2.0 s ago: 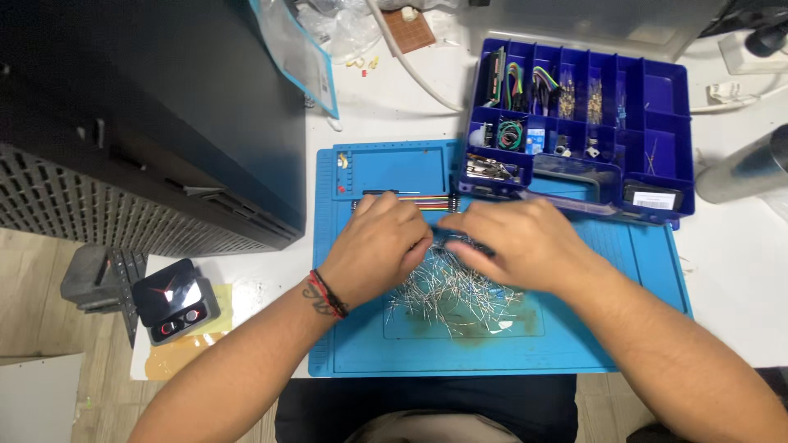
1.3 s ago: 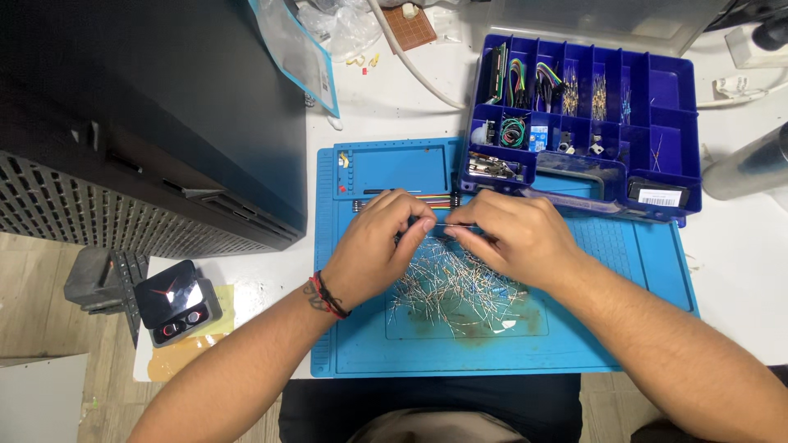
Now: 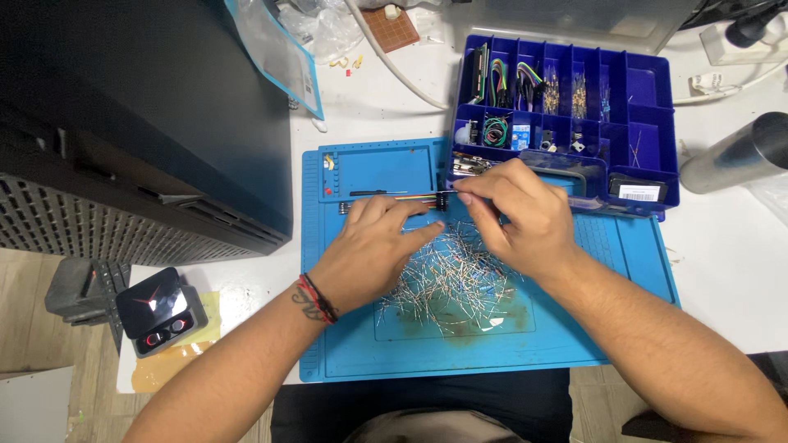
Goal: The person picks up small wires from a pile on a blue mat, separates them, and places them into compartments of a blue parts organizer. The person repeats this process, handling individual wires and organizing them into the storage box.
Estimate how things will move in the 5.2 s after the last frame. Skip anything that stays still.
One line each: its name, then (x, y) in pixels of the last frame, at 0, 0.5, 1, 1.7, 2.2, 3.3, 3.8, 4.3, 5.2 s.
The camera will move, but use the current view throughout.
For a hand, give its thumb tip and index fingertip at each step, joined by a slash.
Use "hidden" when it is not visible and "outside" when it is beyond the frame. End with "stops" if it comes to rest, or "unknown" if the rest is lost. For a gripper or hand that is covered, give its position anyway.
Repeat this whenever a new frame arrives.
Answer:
small resistor with thin wire leads: (448, 191) (465, 184) hidden hidden hidden hidden hidden hidden hidden
small resistor with thin wire leads: hidden hidden hidden (428, 225) (424, 220) (430, 229) (432, 230) (430, 229) (444, 217)
left hand: (408, 247)/(439, 229) (399, 233)/(419, 233) (410, 234)/(404, 237) (411, 221)/(406, 226) (409, 218)/(409, 214) (419, 232)/(421, 233) (424, 231)/(428, 227) (425, 233)/(429, 228) (432, 239)/(407, 162)
right hand: (467, 186)/(456, 187) (474, 190)/(468, 180) (468, 198)/(468, 190) (445, 220)/(439, 222) (444, 226)/(446, 225) (444, 227)/(440, 229) (443, 225)/(441, 228) (440, 227)/(439, 230) (449, 212)/(450, 216)

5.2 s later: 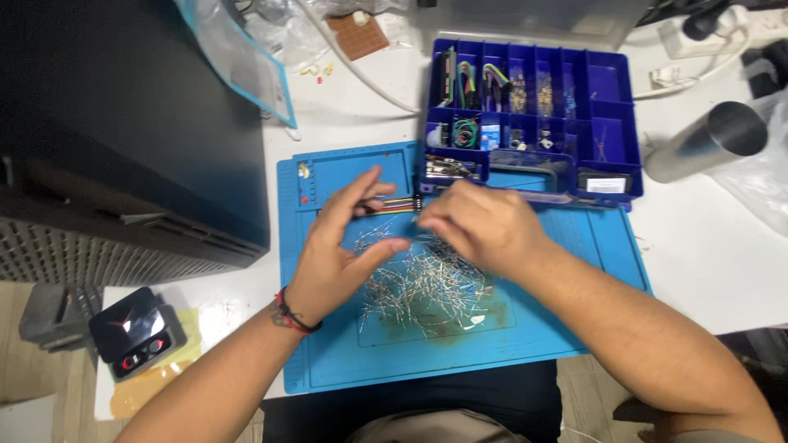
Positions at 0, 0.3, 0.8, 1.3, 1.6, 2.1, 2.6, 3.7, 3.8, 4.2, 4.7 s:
small resistor with thin wire leads: (419, 220) (544, 92) hidden hidden hidden hidden hidden hidden hidden hidden hidden
small resistor with thin wire leads: hidden hidden hidden hidden hidden (400, 232) (403, 237) (408, 233) (409, 231) (457, 173) hidden
left hand: (407, 243)/(377, 169) (397, 231)/(382, 179) (371, 228)/(379, 218) (376, 234)/(374, 231) (378, 231)/(371, 230) (391, 234)/(383, 236) (397, 240)/(395, 234) (393, 239)/(404, 233) (392, 238)/(405, 231) (396, 234)/(398, 203) (368, 238)/(384, 232)
right hand: (423, 215)/(425, 219) (554, 96)/(558, 91) (540, 96)/(548, 89) (429, 209)/(428, 203) (414, 231)/(418, 224) (411, 229)/(411, 227) (409, 231)/(411, 234) (416, 224)/(413, 232) (417, 221)/(414, 228) (460, 168)/(465, 175) (551, 94)/(564, 68)

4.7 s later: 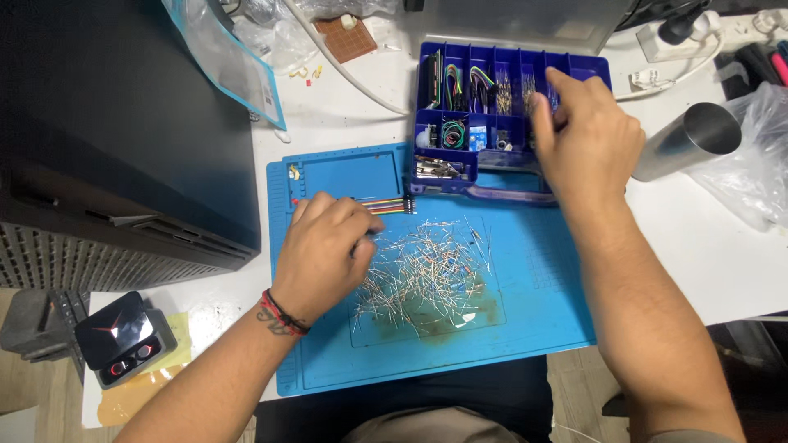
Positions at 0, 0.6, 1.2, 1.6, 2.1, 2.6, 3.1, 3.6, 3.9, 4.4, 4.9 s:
left hand: (361, 239)/(376, 232) (372, 242)/(372, 234) (390, 250)/(389, 243) (392, 254)/(394, 237) (392, 239)/(394, 233) (398, 244)/(404, 240) stops
right hand: (538, 96)/(550, 71) (449, 222)/(452, 220) (415, 260)/(417, 243) (419, 248)/(419, 242) (417, 235)/(413, 236) (416, 236)/(410, 233) (413, 236)/(411, 240) stops

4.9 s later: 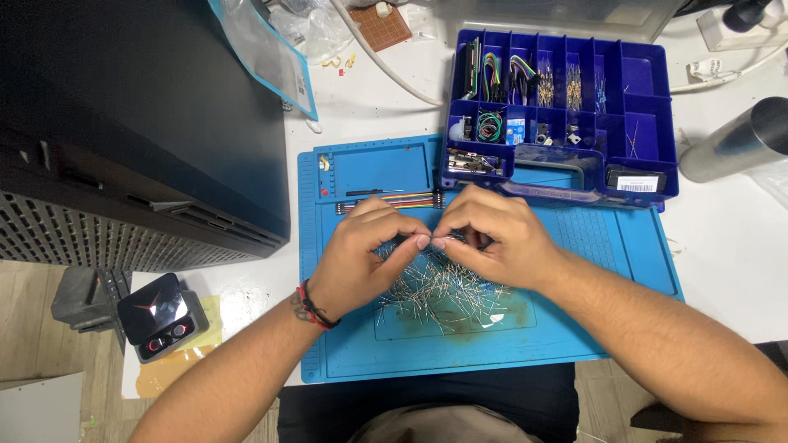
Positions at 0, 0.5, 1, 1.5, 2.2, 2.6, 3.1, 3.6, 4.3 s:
left hand: (426, 238)/(433, 234) (425, 236)/(430, 230) (423, 235)/(418, 224) (426, 236)/(427, 229) (423, 236)/(421, 232) (430, 243)/(425, 234) (422, 239)/(420, 240) (428, 241)/(432, 227) (425, 242)/(430, 240)

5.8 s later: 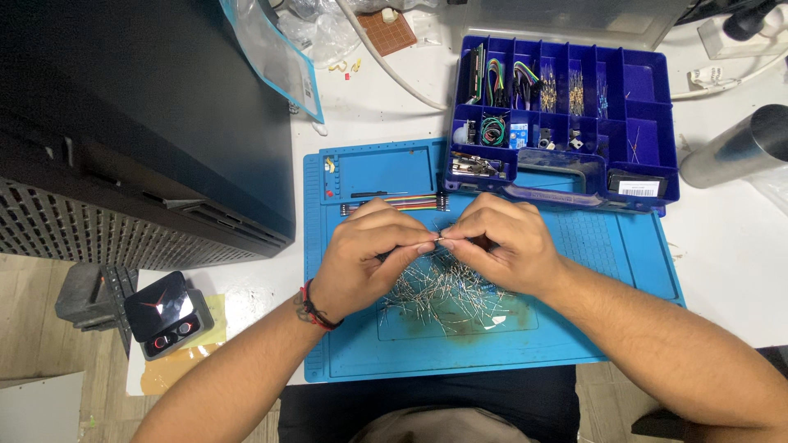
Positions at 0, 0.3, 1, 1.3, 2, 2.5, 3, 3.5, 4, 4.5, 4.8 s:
small resistor with thin wire leads: (440, 239) (439, 239) (441, 239) (569, 101) (573, 99) hidden hidden hidden hidden hidden hidden
left hand: (429, 242)/(441, 240) (433, 244)/(441, 236) (431, 245)/(436, 227) (412, 223)/(405, 179) (408, 217)/(408, 189) (405, 218)/(401, 191) stops
right hand: (443, 235)/(447, 238) (441, 233)/(442, 236) (453, 232)/(452, 237) (576, 96)/(577, 102) (578, 97)/(574, 84) (434, 261)/(434, 242) (414, 284)/(420, 262) (425, 246)/(427, 246) (423, 252)/(422, 232) (418, 250)/(429, 247) (417, 250)/(422, 248)

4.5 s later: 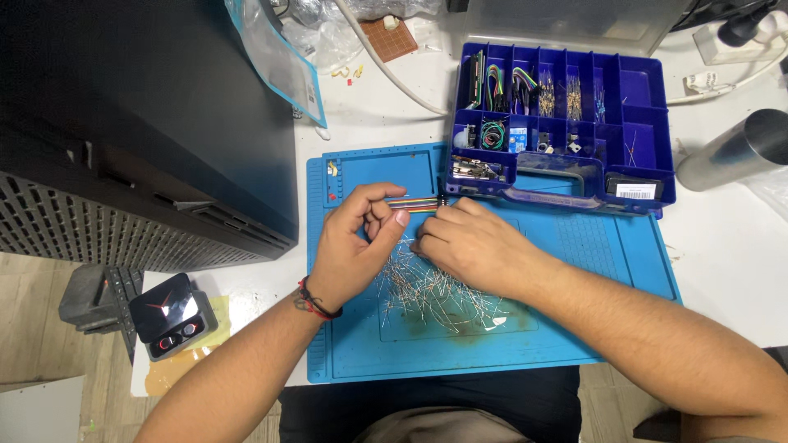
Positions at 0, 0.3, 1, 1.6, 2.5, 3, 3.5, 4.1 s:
small resistor with thin wire leads: hidden (411, 251) (429, 232) stops
left hand: (402, 214)/(403, 192) (403, 217)/(404, 194) (423, 232)/(427, 227) (423, 231)/(431, 230) (427, 238)/(430, 229) (422, 237)/(426, 239) (426, 234)/(430, 231) (421, 235)/(428, 231)
right hand: (419, 252)/(431, 249) (418, 251)/(424, 250) (435, 233)/(432, 225) (435, 231)/(436, 234) (436, 229)/(436, 235) (435, 233)/(435, 237) (436, 232)/(438, 231) (436, 227)/(432, 232)

